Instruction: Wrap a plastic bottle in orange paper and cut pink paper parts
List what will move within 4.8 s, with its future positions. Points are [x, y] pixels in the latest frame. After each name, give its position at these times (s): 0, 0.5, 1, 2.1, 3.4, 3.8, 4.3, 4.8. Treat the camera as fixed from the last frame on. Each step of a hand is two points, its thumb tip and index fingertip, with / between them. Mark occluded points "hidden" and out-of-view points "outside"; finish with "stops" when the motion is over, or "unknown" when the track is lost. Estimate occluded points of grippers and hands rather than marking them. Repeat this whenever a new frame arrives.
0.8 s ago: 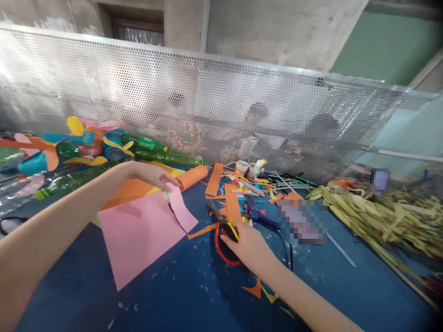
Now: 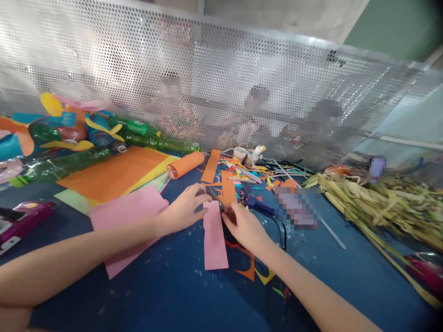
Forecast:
pink paper strip: [215, 235] [212, 231] [213, 230] [205, 233] [205, 233] [205, 233] [205, 233] [201, 239]
beige pen: hidden hidden hidden [238, 177] [218, 222] [218, 228] [227, 218] [223, 200]
left hand: [206, 210]/[213, 204] [200, 240]/[209, 235] [200, 254]/[208, 240] [198, 267]/[210, 249] [198, 225]/[202, 224] [201, 229]/[201, 234] [199, 223]/[203, 216] [199, 263]/[208, 243]
right hand: [225, 215]/[226, 215] [229, 221]/[222, 215] [228, 220]/[228, 214] [246, 180]/[241, 178] [216, 221]/[216, 220] [209, 226]/[208, 227] [225, 213]/[222, 216] [225, 220]/[221, 215]

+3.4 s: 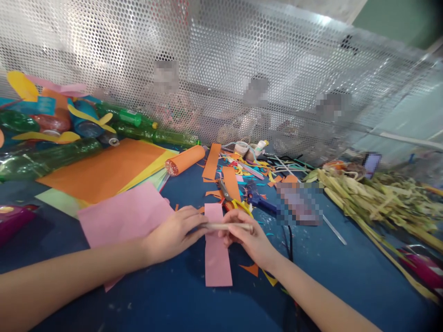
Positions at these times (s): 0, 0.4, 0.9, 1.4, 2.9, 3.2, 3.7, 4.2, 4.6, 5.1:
pink paper strip: [217, 247] [217, 247] [217, 247] [212, 249] [217, 269] stops
beige pen: [227, 226] [226, 232] [237, 223] [230, 200] [224, 231] [226, 230] [235, 229] [239, 225] [231, 231] [227, 235]
left hand: [205, 229]/[209, 228] [207, 233]/[207, 237] [205, 227]/[209, 218] [208, 272]/[215, 248] [213, 287]/[219, 254] [213, 286]/[219, 256] [213, 286]/[217, 258] [213, 285]/[218, 256] [214, 288]/[221, 262] [214, 286]/[218, 266]
right hand: [226, 226]/[224, 224] [218, 232]/[217, 232] [235, 217]/[231, 220] [232, 221]/[227, 217] [217, 225]/[223, 233] [218, 224]/[225, 231] [228, 221]/[235, 229] [235, 216]/[237, 223] [220, 221]/[225, 228] [216, 228]/[225, 236]

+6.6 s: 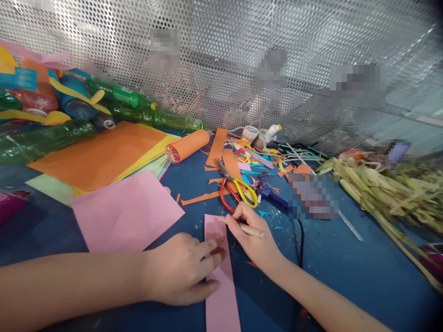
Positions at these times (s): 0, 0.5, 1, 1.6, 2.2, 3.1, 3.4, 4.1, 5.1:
pink paper strip: [223, 275] [223, 275] [223, 275] [237, 271] [225, 270] [227, 274] [233, 277] stops
beige pen: [241, 227] [247, 228] [250, 233] [255, 217] [259, 213] [244, 224] [244, 224] [238, 228] [249, 225]
left hand: [218, 285]/[222, 260] [218, 286]/[223, 260] [217, 285]/[224, 259] [220, 294]/[224, 260] outside/[225, 278] [221, 294]/[228, 254] [223, 298]/[229, 254] stops
right hand: [229, 217]/[239, 226] [234, 218]/[246, 227] [239, 223]/[249, 230] [248, 204]/[246, 211] [251, 202]/[247, 206] [231, 214]/[238, 222] [229, 215]/[240, 225] [224, 223]/[231, 229] [236, 217]/[244, 225]

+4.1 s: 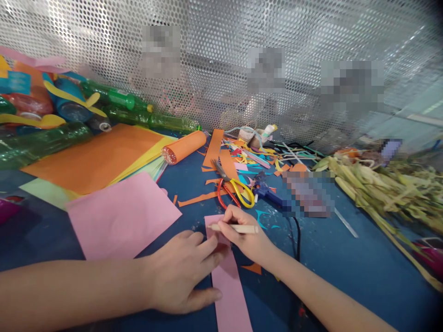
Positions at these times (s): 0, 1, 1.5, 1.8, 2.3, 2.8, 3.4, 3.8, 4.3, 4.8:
beige pen: [234, 228] [245, 225] [248, 229] [249, 219] [235, 227] [237, 225] [245, 225] [234, 231] [229, 222] [227, 220]
left hand: [220, 299]/[227, 255] [220, 298]/[227, 252] [219, 297]/[227, 253] [218, 300]/[228, 253] [218, 302]/[219, 254] [218, 290]/[224, 254] [193, 225]/[207, 212] [198, 231]/[213, 218] [203, 225]/[206, 219] [203, 222]/[209, 216]
right hand: [220, 223]/[228, 229] [232, 217]/[240, 225] [236, 223]/[245, 231] [237, 210]/[242, 220] [221, 224]/[231, 230] [226, 217]/[235, 227] [239, 213]/[243, 222] [227, 224]/[234, 230] [236, 206]/[230, 221] [237, 206]/[230, 221]

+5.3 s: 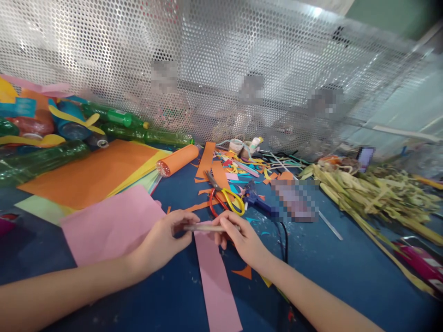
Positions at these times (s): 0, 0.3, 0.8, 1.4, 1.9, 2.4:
pink paper strip: [216, 279] [216, 279] [214, 284] [206, 279] [203, 234] [195, 204]
beige pen: [213, 228] [227, 207] [241, 172] hidden hidden hidden
left hand: [188, 231]/[197, 223] [187, 227]/[196, 213] [198, 245]/[210, 224] [193, 240]/[201, 208] [205, 194]/[209, 195] [205, 169]/[207, 171]
right hand: [221, 216]/[215, 228] [238, 202]/[230, 207] [250, 172]/[242, 173] [217, 200]/[226, 197] [223, 196]/[224, 196] [223, 198]/[212, 202]

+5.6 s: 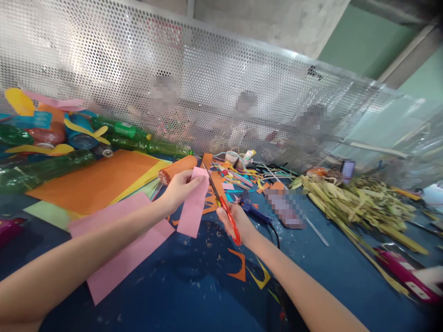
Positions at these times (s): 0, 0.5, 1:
pink paper strip: [194, 203] [188, 199] [185, 196]
left hand: [205, 178]/[208, 177] [203, 177]/[205, 180] [199, 177]/[197, 167]

